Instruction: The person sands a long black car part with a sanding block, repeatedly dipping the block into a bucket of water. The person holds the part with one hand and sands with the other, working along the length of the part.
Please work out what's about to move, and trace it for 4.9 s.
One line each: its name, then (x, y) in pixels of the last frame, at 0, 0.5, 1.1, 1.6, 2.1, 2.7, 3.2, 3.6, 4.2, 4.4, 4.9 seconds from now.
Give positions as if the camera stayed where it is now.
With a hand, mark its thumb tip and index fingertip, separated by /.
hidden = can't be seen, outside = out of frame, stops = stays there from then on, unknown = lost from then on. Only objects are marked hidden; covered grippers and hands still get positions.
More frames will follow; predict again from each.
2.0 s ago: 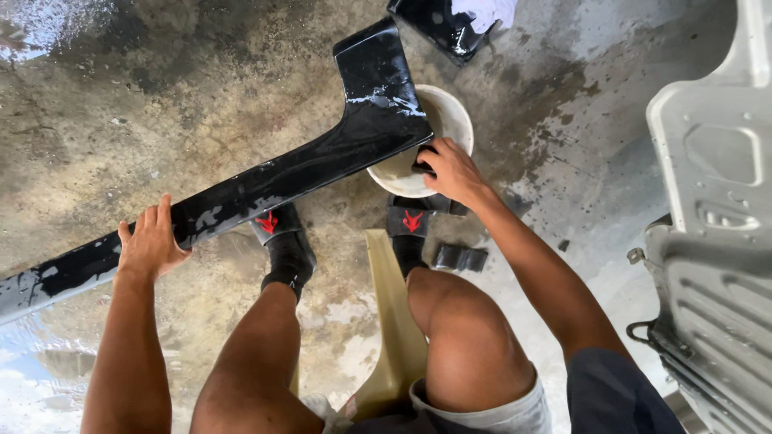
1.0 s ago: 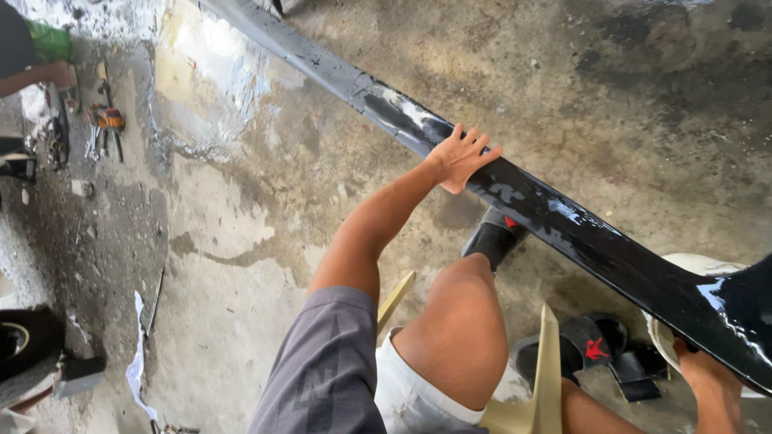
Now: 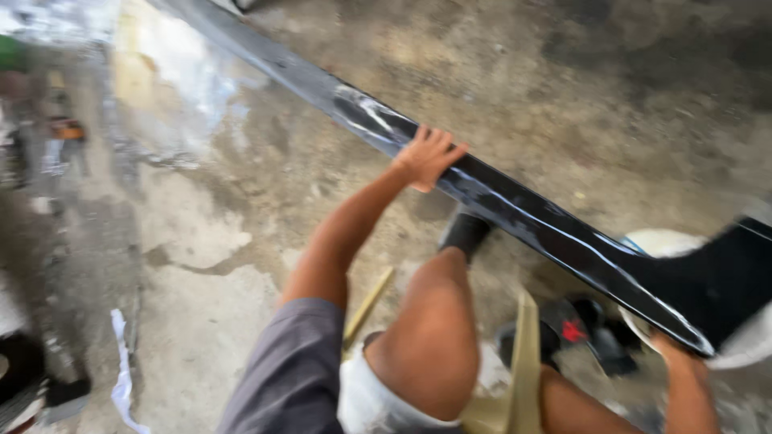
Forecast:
long black car side skirt: (404, 139) (437, 152) (458, 158) (461, 158) (459, 154) (428, 129) (361, 107) (325, 101) (331, 97) (354, 122) (432, 195)
sanding block wrapped in black sandpaper: hidden hidden (759, 335) outside (612, 257) (686, 287) stops
left hand: (430, 181)/(466, 143) (431, 184)/(470, 148) (428, 168)/(473, 151) (434, 165)/(471, 151) (432, 167)/(475, 148) (456, 173)/(491, 129) (437, 177)/(478, 121) (328, 90)/(286, 90) (325, 89)/(319, 81) (353, 119)/(347, 110) (411, 193)/(416, 182)
right hand: (653, 291)/(666, 285) (663, 290)/(678, 283) (751, 347)/outside outside (634, 285)/(632, 270) (659, 332)/(691, 314) (507, 220)/(526, 150) (486, 231)/(499, 162) (538, 236)/(547, 160) (586, 274)/(592, 192) (705, 377)/(711, 287)

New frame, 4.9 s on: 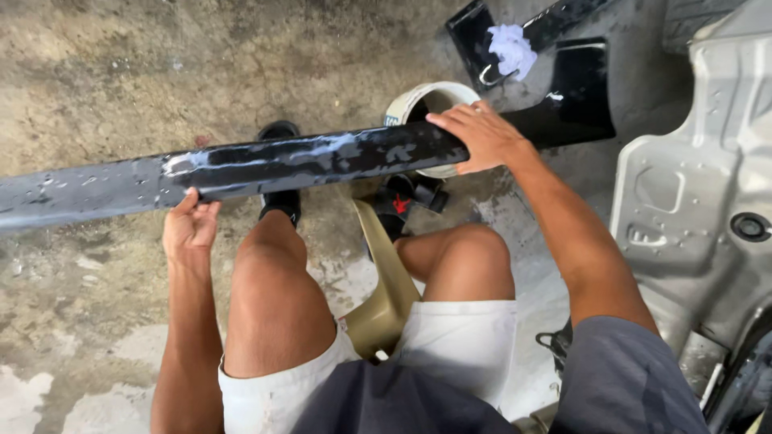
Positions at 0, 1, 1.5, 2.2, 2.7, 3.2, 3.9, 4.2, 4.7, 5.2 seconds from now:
long black car side skirt: (211, 172) (262, 143) (264, 76) (260, 93) (262, 96) (259, 98) (266, 95) (282, 93) stops
sanding block wrapped in black sandpaper: (433, 130) (433, 130) (433, 130) (434, 123) (430, 129) (443, 141) (471, 155) (480, 149) (508, 159) (479, 160)
left hand: (192, 185)/(190, 172) (244, 157)/(239, 148) (262, 80)/(257, 73) (235, 111)/(231, 107) (235, 112)/(240, 115) (233, 115)/(243, 126) (238, 112)/(254, 121) (314, 138)/(309, 130) (515, 157)/(509, 134) (472, 157)/(475, 143)
right hand: (460, 170)/(430, 114) (487, 125)/(473, 77) (440, 116)/(445, 105) (431, 134)/(439, 101) (428, 139)/(432, 103) (435, 151)/(446, 115) (455, 149)/(485, 125) (477, 153)/(496, 135) (499, 168)/(526, 144) (482, 158)/(504, 137)

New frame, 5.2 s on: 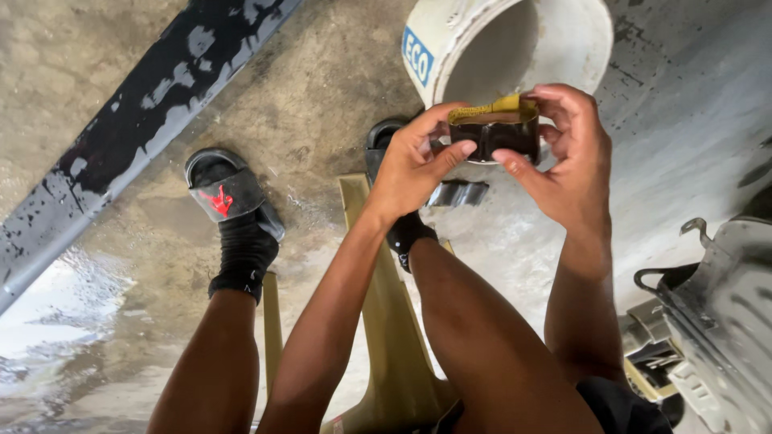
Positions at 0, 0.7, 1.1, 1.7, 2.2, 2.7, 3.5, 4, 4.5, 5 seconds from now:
sanding block wrapped in black sandpaper: (493, 130) (466, 120) (477, 127) (460, 118) (451, 150) (432, 140) (451, 166) (472, 150) (430, 146) (429, 150)
left hand: (474, 148)/(474, 107) (445, 146)/(455, 99) (451, 147)/(459, 112) (445, 132)/(454, 89) (416, 142)/(444, 108) (419, 139)/(418, 110) (439, 170)/(457, 137) (478, 189)/(479, 122) (463, 144)/(454, 120) (462, 150)/(447, 127)
right hand: (492, 154)/(535, 95) (493, 167)/(510, 144) (462, 155)/(498, 114) (452, 141)/(470, 114) (444, 175)/(453, 136) (455, 171)/(477, 96) (505, 86)/(509, 79) (497, 72)/(524, 42) (497, 98)/(501, 95) (458, 156)/(467, 117)

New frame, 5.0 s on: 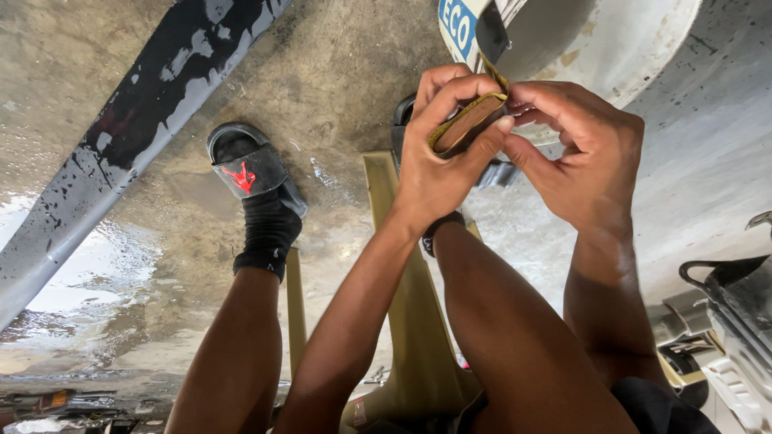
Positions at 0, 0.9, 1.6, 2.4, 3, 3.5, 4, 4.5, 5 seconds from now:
long black car side skirt: (133, 118) (133, 118) (133, 118) (133, 118) (133, 118) (133, 118) (138, 109) (153, 101) (143, 110)
sanding block wrapped in black sandpaper: (468, 124) (537, 100) (504, 85) (473, 156) (550, 11) (522, 25) outside outside outside
left hand: (505, 125)/(489, 97) (493, 124)/(489, 80) (509, 132)/(479, 52) (426, 125)/(475, 117) (321, 153)/(302, 166) (220, 136)/(171, 107) (209, 89)/(157, 48) (220, 91)/(174, 44) (210, 102)/(163, 39)
right hand: (500, 131)/(515, 86) (543, 113)/(547, 82) (491, 139)/(520, 95) (519, 163)/(505, 144) (535, 23)/outside (483, 50)/(485, 12) outside outside outside

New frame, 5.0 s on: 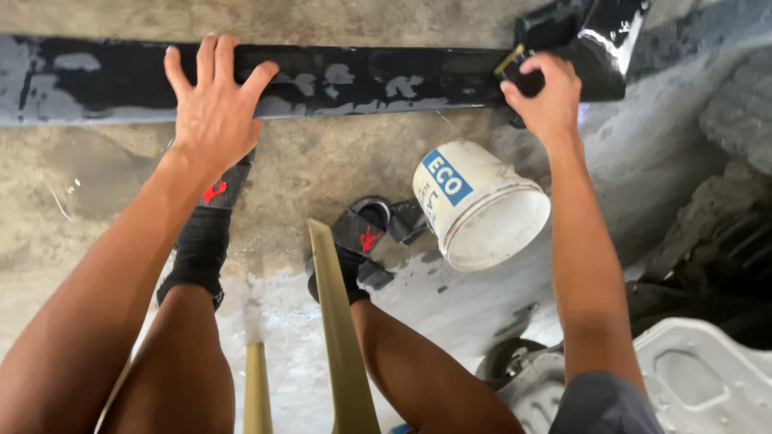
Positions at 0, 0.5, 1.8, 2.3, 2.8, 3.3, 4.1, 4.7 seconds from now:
long black car side skirt: (181, 82) (177, 94) (179, 98) (169, 97) (168, 103) (171, 106) (179, 104) (190, 111)
sanding block wrapped in black sandpaper: (520, 72) (576, 91) (401, 96) (384, 97) (528, 101) (394, 111) (477, 174) (538, 220)
left hand: (254, 122)/(273, 65) (255, 139)/(266, 86) (242, 118)/(261, 86) (237, 114)/(260, 82) (234, 115)/(261, 78) (235, 121)/(260, 85) (244, 129)/(259, 91) (249, 133)/(261, 93)
right hand: (509, 90)/(528, 75) (562, 85)/(582, 81) (398, 119)/(409, 99) (391, 125)/(395, 99) (510, 97)/(532, 93) (390, 116)/(408, 102) (470, 188)/(481, 173) (561, 234)/(570, 210)

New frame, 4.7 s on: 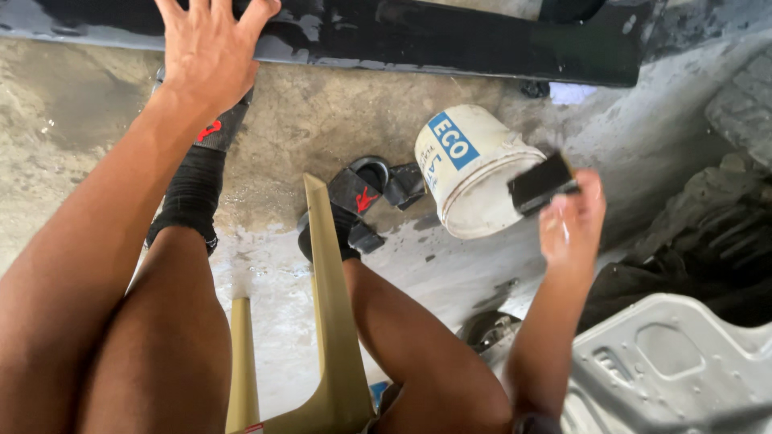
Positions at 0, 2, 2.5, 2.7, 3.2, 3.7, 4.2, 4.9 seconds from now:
long black car side skirt: (181, 22) (169, 17) (172, 20) (172, 15) outside (54, 65) outside outside
sanding block wrapped in black sandpaper: (542, 183) (530, 80) (430, 81) (511, 82) (421, 60) (549, 223) (454, 393) (401, 426)
right hand: (564, 198)/(576, 175) (519, 99)/(531, 86) (433, 99)/(438, 88) (510, 102)/(524, 93) (414, 93)/(422, 59) (522, 223)/(560, 225) (446, 379)/(464, 389) outside/(412, 425)

